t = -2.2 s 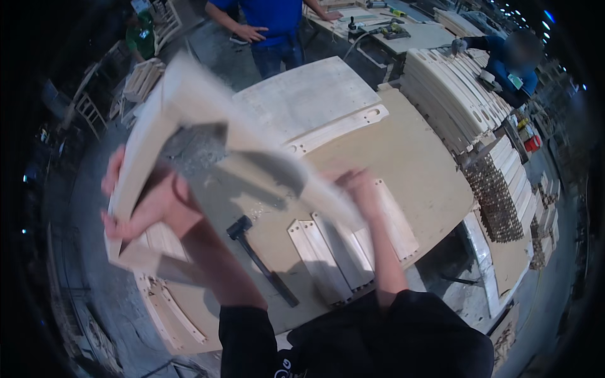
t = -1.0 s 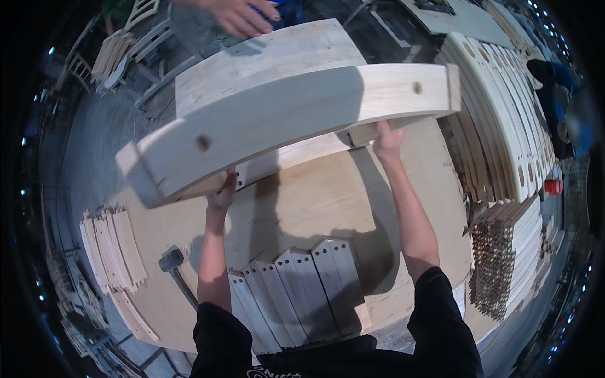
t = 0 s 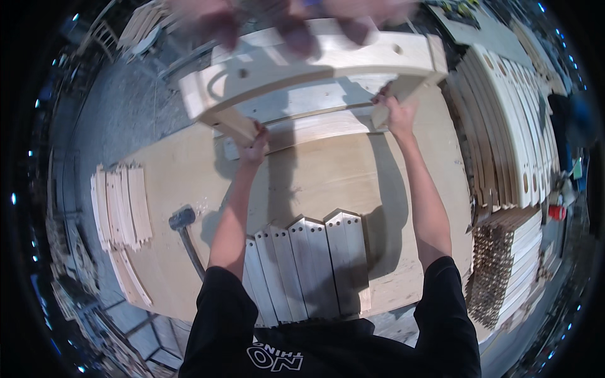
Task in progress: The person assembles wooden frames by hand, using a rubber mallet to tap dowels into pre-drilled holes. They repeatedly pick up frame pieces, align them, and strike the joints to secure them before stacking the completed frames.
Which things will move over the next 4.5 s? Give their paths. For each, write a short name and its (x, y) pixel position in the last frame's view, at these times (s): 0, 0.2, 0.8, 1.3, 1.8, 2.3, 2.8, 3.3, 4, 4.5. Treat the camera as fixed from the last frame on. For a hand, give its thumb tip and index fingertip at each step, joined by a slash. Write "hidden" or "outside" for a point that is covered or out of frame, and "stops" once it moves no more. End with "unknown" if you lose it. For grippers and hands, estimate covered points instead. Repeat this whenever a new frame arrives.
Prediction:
black rubber mallet: (189, 242) (189, 242) (189, 242) (189, 242) (189, 242) (189, 242) (189, 242) (202, 211) (211, 266) (389, 318)
U-shaped wooden frame: (317, 61) (335, 68) (314, 67) (325, 87) (314, 66) (246, 18) (269, 25) hidden hidden hidden
wooden crossbar with dowels: (134, 277) (134, 277) (134, 277) (134, 277) (134, 277) (134, 277) (134, 277) (134, 277) (168, 278) (169, 287)
left hand: (263, 132)/(254, 123) (281, 125)/(272, 124) (268, 135)/(264, 134) (276, 136)/(273, 133) (269, 134)/(263, 124) (255, 109)/(258, 108) (251, 95)/(256, 101) (206, 202)/(201, 199) (177, 296)/(163, 287) (185, 309)/(176, 293)
right hand: (382, 96)/(381, 92) (401, 98)/(401, 92) (393, 96)/(397, 83) (401, 105)/(401, 96) (398, 91)/(403, 78) (373, 64)/(372, 67) (353, 52)/(355, 61) (388, 155)/(395, 146) (197, 264)/(210, 262) (385, 316)/(385, 315)

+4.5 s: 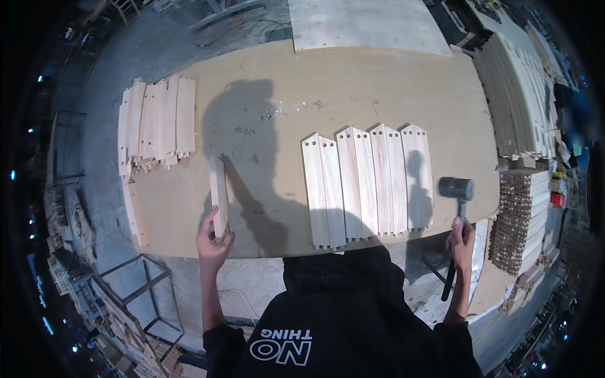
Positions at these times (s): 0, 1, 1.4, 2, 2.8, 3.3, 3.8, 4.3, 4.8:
black rubber mallet: (459, 219) (466, 211) (456, 205) (453, 205) (453, 207) (451, 204) (453, 204) (456, 204) (468, 202)
wooden crossbar with dowels: (218, 197) (229, 154) (239, 178) (244, 149) (296, 117) (324, 101) (284, 121) (290, 94) (299, 105)
left hand: (230, 231)/(221, 211) (235, 155)/(227, 143) (221, 194)/(241, 182) (254, 151)/(240, 142) (285, 98)/(262, 96) (315, 88)/(297, 83) (258, 123)/(247, 126) (274, 91)/(272, 88) (267, 96)/(264, 88)
right hand: (456, 218)/(451, 223) (463, 199)/(462, 209) (451, 201)/(454, 208) (447, 199)/(448, 204) (444, 201)/(445, 210) (443, 199)/(445, 207) (443, 200)/(444, 205) (446, 199)/(446, 208) (459, 200)/(458, 210)

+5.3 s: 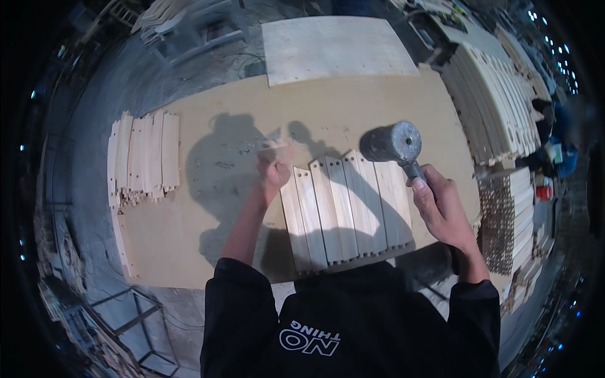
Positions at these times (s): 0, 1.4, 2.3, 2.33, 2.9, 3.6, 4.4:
black rubber mallet: (416, 175) (462, 211) (403, 149) (402, 147) (399, 157) (300, 199) (379, 226)
wooden crossbar with dowels: (276, 156) (267, 149) (298, 158) (298, 159) (256, 142) (214, 99) (214, 99)
wooden crossbar with dowels: (126, 244) (126, 244) (126, 244) (126, 244) (126, 244) (120, 242) (227, 244)
curved wooden slat with holes: (294, 222) (239, 227) (283, 229) (283, 227) (235, 216) (181, 153) (181, 153)
left hand: (277, 156)/(274, 141) (276, 137)/(258, 140) (316, 153)/(277, 135) (314, 151)/(277, 134) (262, 133)/(249, 126) (129, 227)/(114, 234) (233, 263)/(236, 243)
right hand: (421, 179)/(420, 187) (467, 208)/(455, 224) (410, 157)/(411, 170) (408, 156)/(411, 170) (395, 165)/(403, 170) (300, 198)/(311, 221) (378, 223)/(378, 240)

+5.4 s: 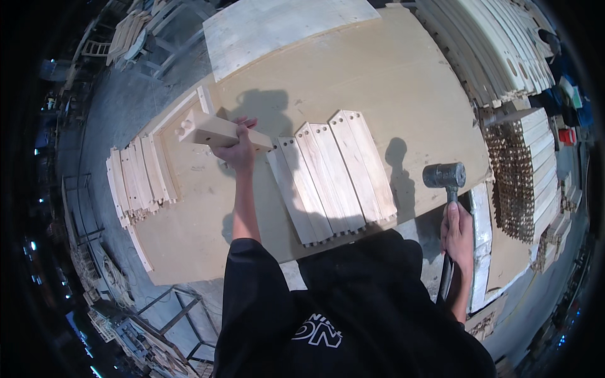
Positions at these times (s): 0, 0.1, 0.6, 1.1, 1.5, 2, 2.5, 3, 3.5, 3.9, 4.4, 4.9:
black rubber mallet: (451, 203) (453, 203) (434, 184) (354, 133) (264, 103) (427, 193) (448, 181) (445, 156) (544, 85) (327, 113) (291, 160) (257, 178)
wooden crossbar with dowels: (225, 132) (228, 137) (238, 128) (232, 138) (227, 146) (244, 126) (233, 130) (261, 129) (210, 120) (186, 117) (166, 115) (172, 108)
curved wooden slat with holes: (287, 196) (287, 196) (287, 196) (287, 196) (287, 196) (284, 197) (210, 212) (252, 206) (293, 206) (261, 199) (163, 163) (155, 167)
left hand: (240, 123)/(224, 119) (240, 125)/(228, 122) (248, 120)/(244, 121) (264, 129)/(251, 123) (276, 125)/(256, 117) (236, 142)/(255, 113) (209, 130)/(230, 120) (246, 134)/(257, 120) (277, 127)/(271, 114) (233, 131)/(235, 120) (159, 113)/(170, 109) (151, 240)/(150, 246)
right hand: (453, 202)/(446, 219) (455, 201)/(448, 219) (435, 183)/(429, 202) (359, 139)/(371, 145) (276, 123)/(309, 110) (432, 193)/(434, 216) (451, 179)/(443, 202) (447, 154)/(439, 179) (500, 52)/(470, 34) (317, 133)/(351, 133) (295, 169)/(304, 192) (255, 185)/(266, 198)

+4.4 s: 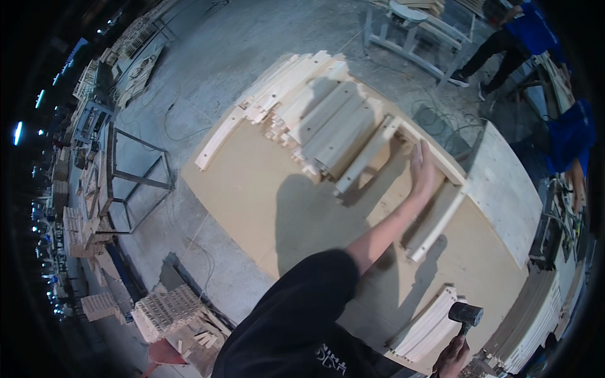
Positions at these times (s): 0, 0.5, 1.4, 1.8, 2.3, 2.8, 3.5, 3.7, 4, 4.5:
black rubber mallet: (462, 331) (439, 314) (437, 377) outside (444, 377) outside (511, 352) (509, 366) outside outside
wooden crossbar with dowels: (218, 138) (227, 143) (416, 275) (440, 290) (477, 266) (481, 283) (477, 297) (479, 298) (477, 303) (511, 316)
curved wooden slat with holes: (421, 317) (421, 317) (421, 317) (421, 317) (421, 317) (421, 317) (421, 317) (421, 317) (421, 317) (452, 310)
left hand: (429, 140)/(424, 141) (232, 154)/(222, 153) (403, 272)/(417, 277) (433, 287)/(444, 285) (488, 259)/(480, 245) (488, 278)/(484, 274) (475, 298)/(481, 287) (476, 303)/(481, 286) (468, 298)/(472, 291) (518, 298)/(515, 291)
right hand: (460, 337)/(450, 348) (439, 321)/(429, 327) outside outside outside outside (510, 362)/(503, 361) (506, 374)/(497, 377) outside outside

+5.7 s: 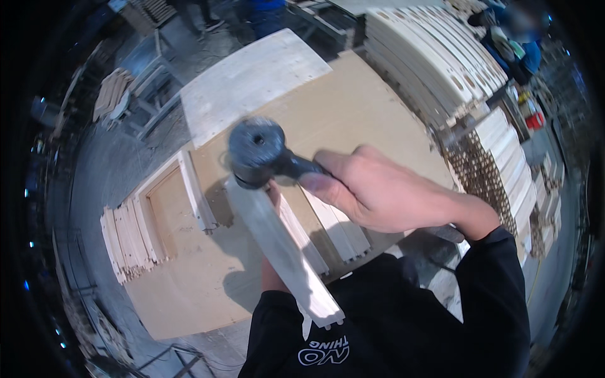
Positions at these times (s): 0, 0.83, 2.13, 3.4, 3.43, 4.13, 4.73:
black rubber mallet: (298, 170) (364, 123) (390, 188) (447, 198) (447, 198) (431, 182) (469, 104)
wooden crossbar with dowels: hidden (147, 147) (159, 175) stops
wooden crossbar with dowels: hidden hidden (279, 226) (278, 149) (279, 150) (334, 170) (321, 147)
curved wooden slat with holes: (279, 250) (146, 196) (156, 228) stops
left hand: (269, 170)/(253, 169) (163, 135)/(159, 127) (266, 239)/(262, 224) (284, 135)/(282, 137) (286, 134)/(283, 136) (339, 163)/(331, 154) (337, 149)/(326, 141)
right hand: (308, 174)/(331, 182) (385, 137)/(385, 134) (390, 183)/(390, 202) (449, 195)/(446, 212) (449, 195)/(446, 212) (432, 179)/(430, 197) (465, 88)/(436, 87)

